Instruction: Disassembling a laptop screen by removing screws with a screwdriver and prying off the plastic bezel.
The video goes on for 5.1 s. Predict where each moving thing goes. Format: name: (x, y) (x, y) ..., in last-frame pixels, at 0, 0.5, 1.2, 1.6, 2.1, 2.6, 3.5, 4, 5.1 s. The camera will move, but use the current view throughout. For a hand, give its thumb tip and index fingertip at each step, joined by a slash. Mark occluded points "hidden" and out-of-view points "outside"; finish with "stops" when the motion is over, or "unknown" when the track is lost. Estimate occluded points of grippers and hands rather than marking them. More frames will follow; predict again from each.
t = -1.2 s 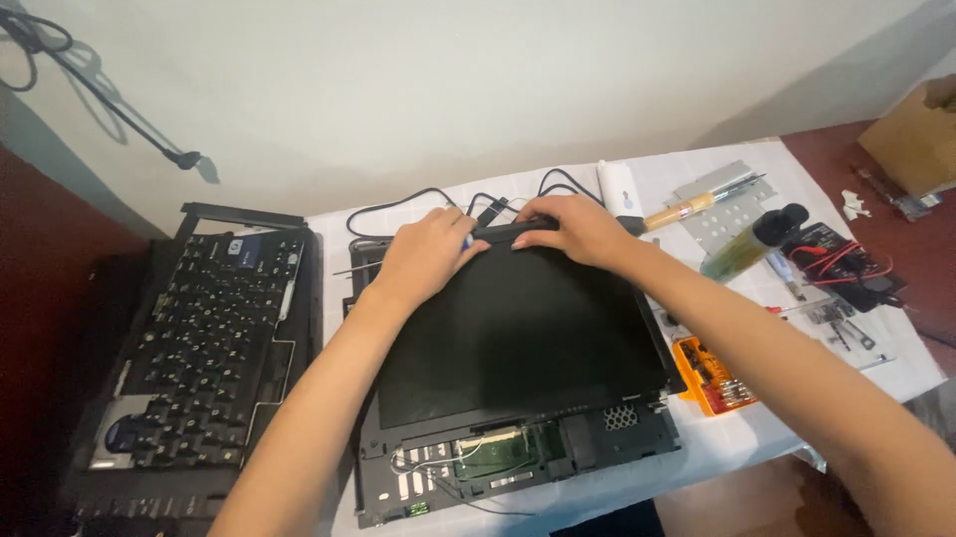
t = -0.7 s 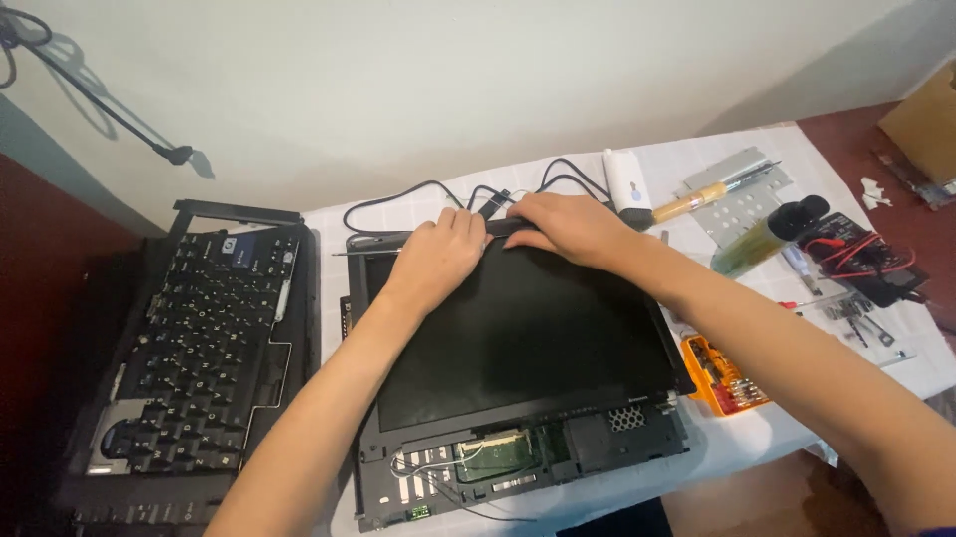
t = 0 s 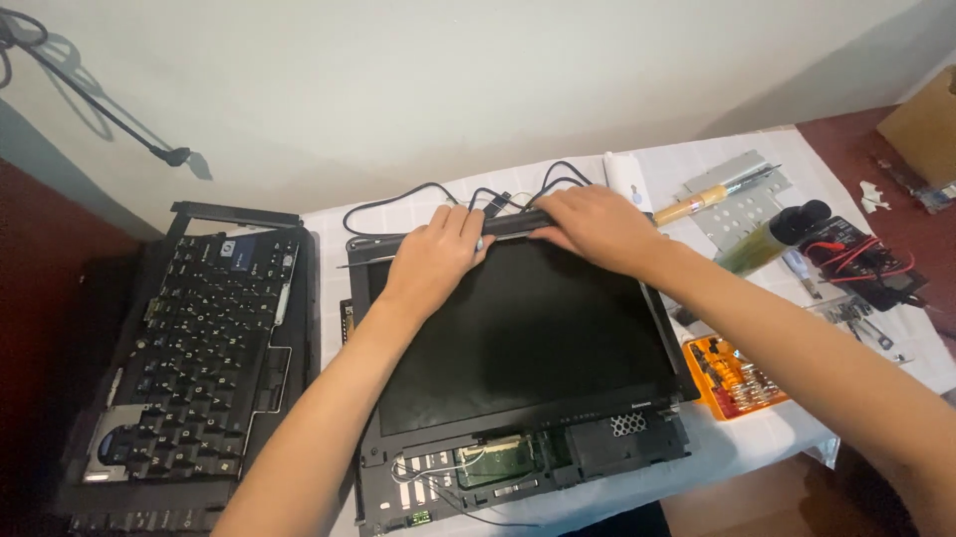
black plastic screen bezel: (517, 331) (514, 318) (259, 262) (207, 321) (210, 344) (180, 376) stops
blue-handled screwdriver: (480, 245) (336, 249) (67, 523) (66, 535) (7, 512) (365, 320) (266, 328) (342, 340) (372, 377)
left hand: (485, 239)/(474, 220) (380, 233)/(350, 223) (64, 398)/(70, 401) (58, 426)/(68, 453) (44, 463)/outside (398, 304)/(380, 289) (283, 323)/(266, 304) (364, 329)/(354, 313) (387, 365)/(377, 346)
right hand: (536, 235)/(539, 207) (569, 215)/(567, 195) (622, 142)/(594, 110) (515, 238)/(500, 226) (538, 244)/(522, 236) (620, 189)/(609, 188) (615, 208)/(619, 210) (593, 229)/(593, 226) (661, 430)/(638, 351)

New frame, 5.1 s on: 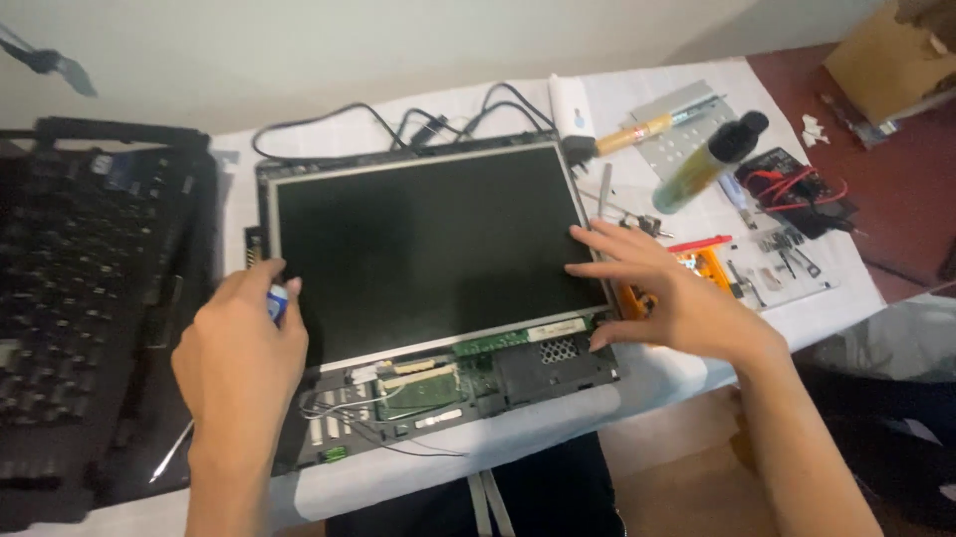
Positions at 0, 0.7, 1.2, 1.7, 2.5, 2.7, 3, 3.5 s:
blue-handled screwdriver: (273, 306) (300, 313) (301, 315) (334, 320) (411, 319) (417, 322) (450, 313) (433, 322)
left hand: (290, 292)/(281, 273) (303, 301)/(292, 284) (307, 319)/(292, 288) (368, 291)/(407, 260) (368, 279)/(444, 253) (387, 292)/(455, 256) (470, 311)/(485, 282) (472, 323)/(430, 287)
right hand: (589, 353)/(567, 272) (595, 347)/(579, 298) (591, 350)/(584, 304) (504, 344)/(491, 306) (444, 346)/(429, 339) (444, 341)/(432, 341) (455, 345)/(454, 336) (446, 347)/(438, 345)

